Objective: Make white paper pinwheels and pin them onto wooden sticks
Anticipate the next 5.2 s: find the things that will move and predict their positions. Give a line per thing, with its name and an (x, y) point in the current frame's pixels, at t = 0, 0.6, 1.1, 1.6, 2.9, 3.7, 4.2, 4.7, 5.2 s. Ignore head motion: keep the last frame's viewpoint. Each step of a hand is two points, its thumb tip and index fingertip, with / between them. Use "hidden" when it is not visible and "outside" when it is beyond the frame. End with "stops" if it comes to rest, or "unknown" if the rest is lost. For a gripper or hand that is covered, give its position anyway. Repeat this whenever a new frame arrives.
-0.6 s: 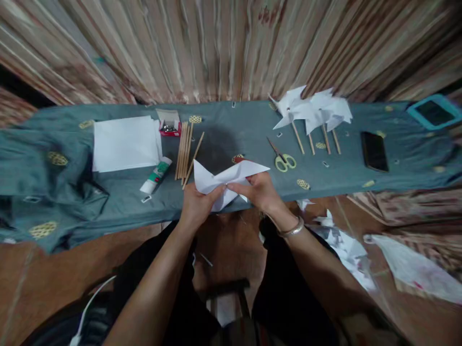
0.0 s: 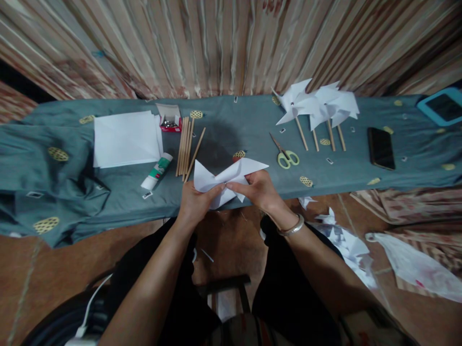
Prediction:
white paper pinwheel: (225, 184) (225, 185) (224, 184) (225, 183) (220, 186) (225, 179) (233, 182) (232, 196) (247, 191)
wooden stick: (195, 156) (195, 156) (195, 156) (195, 156) (195, 156) (195, 156) (195, 156) (192, 155) (216, 169)
left hand: (226, 185)/(220, 180) (225, 185)/(218, 181) (224, 185)/(219, 180) (224, 184)/(218, 180) (223, 189)/(219, 182) (216, 190)/(209, 180) (201, 173)/(201, 169) (199, 145)/(204, 139) (226, 159)/(223, 155)

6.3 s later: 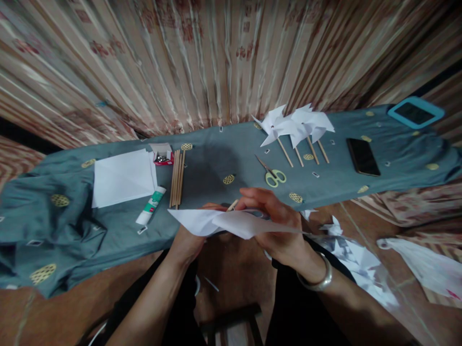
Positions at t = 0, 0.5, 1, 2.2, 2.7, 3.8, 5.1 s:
white paper pinwheel: (227, 223) (226, 222) (227, 222) (228, 223) (228, 222) (228, 224) (224, 237)
wooden stick: (219, 221) (217, 221) (217, 222) (213, 223) (214, 222) (217, 224) (199, 229)
left hand: (225, 216)/(226, 214) (223, 217)/(224, 215) (222, 219)/(223, 216) (221, 221)/(217, 218) (220, 217)/(222, 215) (222, 219)/(222, 217) (215, 227)/(220, 219)
right hand: (246, 215)/(239, 191) (244, 215)/(239, 192) (246, 216)/(240, 192) (246, 217)/(241, 196) (247, 216)/(242, 195) (244, 217)/(241, 194) (244, 232)/(234, 213)

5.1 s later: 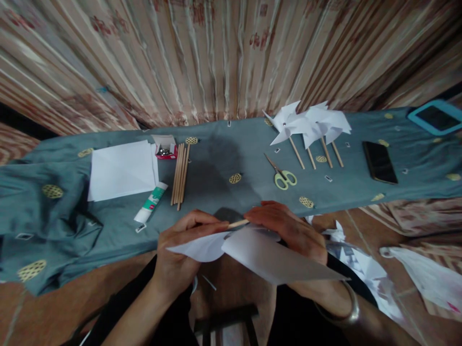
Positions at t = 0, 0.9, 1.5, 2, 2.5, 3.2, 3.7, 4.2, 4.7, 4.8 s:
white paper pinwheel: (235, 247) (235, 245) (235, 244) (234, 239) (236, 223) (231, 206) (212, 174) (198, 162) (208, 156) (212, 152)
wooden stick: (206, 235) (200, 240) (199, 241) (198, 242) (215, 228) (210, 221) (206, 216) (202, 202) (210, 195) (213, 191)
left hand: (224, 234)/(230, 225) (216, 238)/(226, 231) (216, 239)/(224, 233) (217, 236)/(228, 234) (230, 226)/(225, 224) (230, 218)/(224, 208) (219, 198)/(210, 190) (205, 189)/(200, 185) (211, 192)/(208, 184) (215, 194)/(211, 184)
right hand: (258, 243)/(250, 221) (254, 243)/(246, 223) (254, 245)/(245, 224) (252, 237)/(244, 221) (252, 218)/(245, 192) (249, 204)/(251, 177) (249, 195)/(250, 178) (202, 238)/(202, 238) (209, 228)/(207, 230) (210, 226)/(208, 228)

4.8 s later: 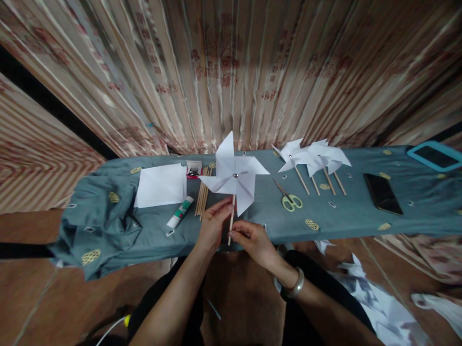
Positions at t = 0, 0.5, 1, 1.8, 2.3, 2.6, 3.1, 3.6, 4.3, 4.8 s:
white paper pinwheel: (235, 176) (236, 173) (239, 174) (234, 184) (229, 204) (229, 204) (229, 204) (232, 204) (235, 198) (237, 209)
wooden stick: (233, 205) (235, 202) (236, 202) (238, 204) (239, 210) (253, 233) (219, 195) (230, 196) (222, 185) (233, 189)
left hand: (236, 206)/(232, 199) (238, 214)/(234, 210) (238, 215)/(234, 211) (241, 216)/(235, 211) (242, 220)/(238, 216) (254, 243)/(251, 241) (219, 206)/(222, 203) (226, 203)/(226, 204) (226, 196)/(227, 199) (237, 207)/(239, 209)
right hand: (229, 234)/(226, 236) (231, 232)/(227, 232) (259, 200)/(257, 197) (261, 196)/(254, 196) (260, 196)/(257, 196) (263, 195)/(261, 194) (252, 200)/(248, 196) (250, 203)/(245, 197) (265, 190)/(261, 185) (253, 211)/(252, 180)

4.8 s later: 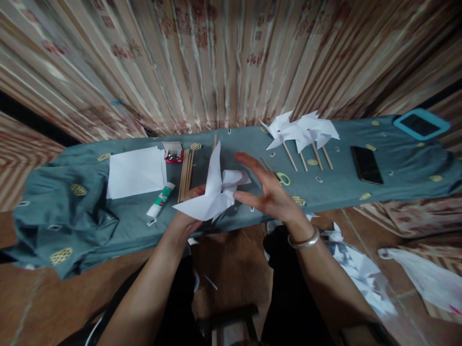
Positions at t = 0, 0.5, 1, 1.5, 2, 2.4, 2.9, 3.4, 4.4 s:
white paper pinwheel: (218, 193) (233, 204) (237, 209) (238, 214) (237, 213) (232, 218) (233, 214) (246, 198) (254, 200)
wooden stick: (214, 171) (224, 183) (227, 187) (228, 190) (222, 186) (202, 183) (202, 187) (215, 201) (218, 210)
left hand: (220, 190)/(223, 193) (236, 202)/(230, 207) (238, 202)/(231, 210) (239, 205)/(230, 214) (229, 193)/(231, 200) (207, 179)/(211, 171) (209, 183)/(211, 176) (218, 205)/(219, 204) (220, 216)/(225, 211)
right hand: (235, 193)/(233, 159) (238, 205)/(234, 194) (241, 206)/(235, 203) (241, 209)/(232, 211) (240, 209)/(233, 213) (240, 211)/(234, 214) (243, 207)/(236, 210) (255, 194)/(246, 194) (254, 197)/(249, 194)

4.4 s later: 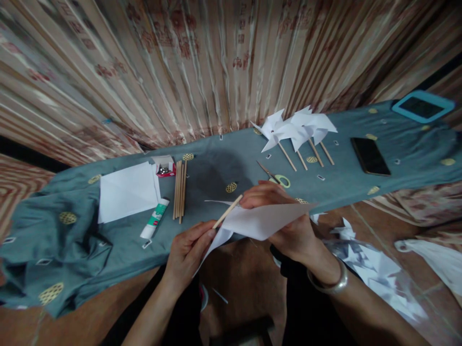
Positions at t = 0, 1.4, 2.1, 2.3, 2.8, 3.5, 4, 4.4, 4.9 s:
white paper pinwheel: (247, 219) (246, 218) (247, 226) (247, 227) (248, 235) (249, 234) (246, 226) (245, 222) (244, 219)
wooden stick: (214, 227) (213, 228) (207, 237) (206, 237) (208, 237) (208, 240) (202, 237) (198, 234) (202, 231)
left hand: (216, 233)/(221, 226) (213, 235)/(220, 227) (200, 247)/(211, 228) (199, 248)/(211, 231) (200, 247)/(210, 235) (201, 250)/(214, 234) (205, 241)/(215, 224) (219, 228)/(230, 217) (228, 215)/(239, 211)
right hand: (249, 212)/(243, 211) (248, 214)/(243, 213) (251, 220)/(247, 219) (257, 222)/(248, 219) (257, 230)/(246, 209) (257, 231)/(246, 214) (254, 222)/(240, 212) (250, 218)/(238, 209) (252, 213)/(239, 206)

